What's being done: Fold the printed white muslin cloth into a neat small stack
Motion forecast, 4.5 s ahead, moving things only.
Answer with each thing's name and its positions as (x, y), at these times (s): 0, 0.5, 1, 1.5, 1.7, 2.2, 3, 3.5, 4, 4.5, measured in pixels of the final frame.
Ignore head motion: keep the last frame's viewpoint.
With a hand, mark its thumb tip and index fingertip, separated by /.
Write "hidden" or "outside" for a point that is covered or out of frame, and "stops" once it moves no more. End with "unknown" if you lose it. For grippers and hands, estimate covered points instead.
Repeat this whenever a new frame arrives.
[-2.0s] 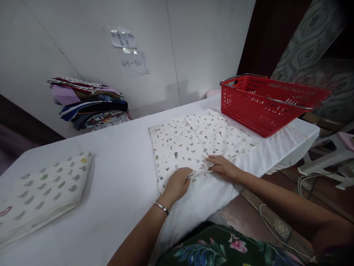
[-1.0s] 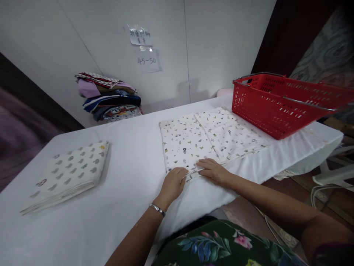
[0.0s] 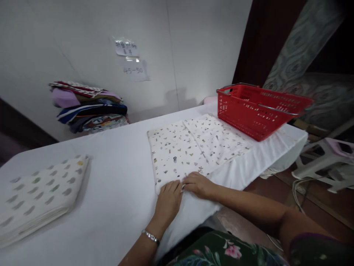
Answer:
left hand: (180, 192)/(184, 185) (180, 186)/(182, 183) (183, 181)/(190, 173) (191, 180)/(196, 178) (191, 180)/(196, 178) (191, 181)/(196, 179) (191, 180)/(195, 178) (191, 176)/(194, 175) (190, 172)/(192, 175) (193, 179)/(196, 179)
right hand: (186, 189)/(183, 190) (206, 174)/(201, 174) (235, 154)/(230, 153) (225, 149)/(225, 150) (225, 148)/(225, 149) (214, 144)/(217, 145) (221, 139)/(219, 141) (240, 152)/(236, 151) (235, 151)/(234, 153) (240, 151)/(238, 152)

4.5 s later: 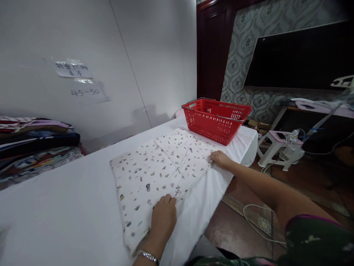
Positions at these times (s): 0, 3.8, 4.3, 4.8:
right hand: (213, 159)/(212, 161) (216, 148)/(216, 146) unknown

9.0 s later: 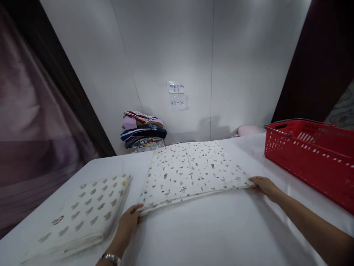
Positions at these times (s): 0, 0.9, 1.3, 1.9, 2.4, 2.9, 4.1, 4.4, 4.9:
white muslin cloth with small colorful prints: (191, 166) (196, 199) stops
left hand: (138, 207)/(142, 202) outside outside (194, 257)/(196, 256) (192, 255)/(196, 250) (193, 259)/(198, 255) (199, 253)/(201, 255) (201, 256)/(203, 255) (200, 259)/(202, 261)
right hand: (252, 180)/(250, 181) (288, 228)/(280, 222) (283, 231)/(277, 224) (220, 250)/(214, 248) (222, 249)/(216, 249) (222, 252)/(215, 251) (221, 248)/(213, 246) (221, 255)/(212, 245) (224, 251)/(214, 249)

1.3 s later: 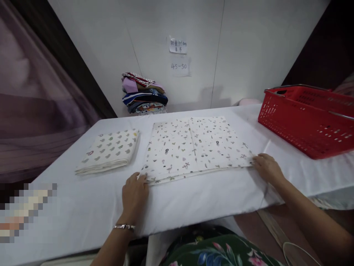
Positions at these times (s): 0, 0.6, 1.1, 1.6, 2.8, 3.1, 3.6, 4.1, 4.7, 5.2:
left hand: (144, 183)/(147, 177) (190, 170)/(191, 172) (189, 170)/(191, 169) (189, 173)/(192, 171) (193, 170)/(194, 172) stops
right hand: (253, 161)/(250, 159) (208, 168)/(204, 168) (209, 168)/(205, 168) (209, 169)/(204, 169) (208, 167)/(203, 167) (208, 170)/(202, 166) (210, 168)/(204, 168) (210, 173)/(204, 170) (210, 170)/(204, 167) (210, 167)/(206, 167)

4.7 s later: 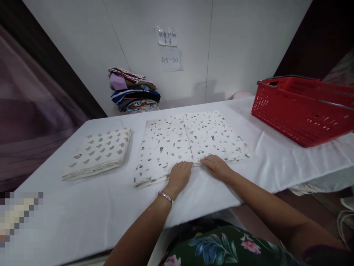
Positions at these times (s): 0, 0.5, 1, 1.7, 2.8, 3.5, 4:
left hand: (189, 168)/(192, 167) (190, 169)/(192, 169) (197, 167)/(199, 168) (197, 169)/(199, 167) (196, 165)/(199, 165) stops
right hand: (207, 165)/(200, 163) (206, 162)/(203, 163) (206, 162)/(203, 164) (206, 164)/(203, 163) (261, 154)/(254, 148) (249, 149)/(255, 153) (247, 152)/(253, 155)

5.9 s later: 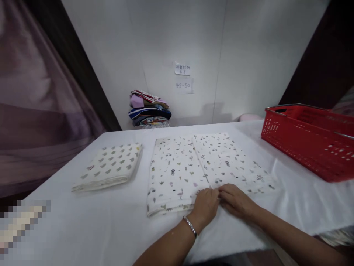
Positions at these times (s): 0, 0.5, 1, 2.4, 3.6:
left hand: (216, 199)/(217, 197) (197, 205)/(203, 199) (157, 217)/(156, 207) (144, 222)/(148, 217) (175, 212)/(180, 209)

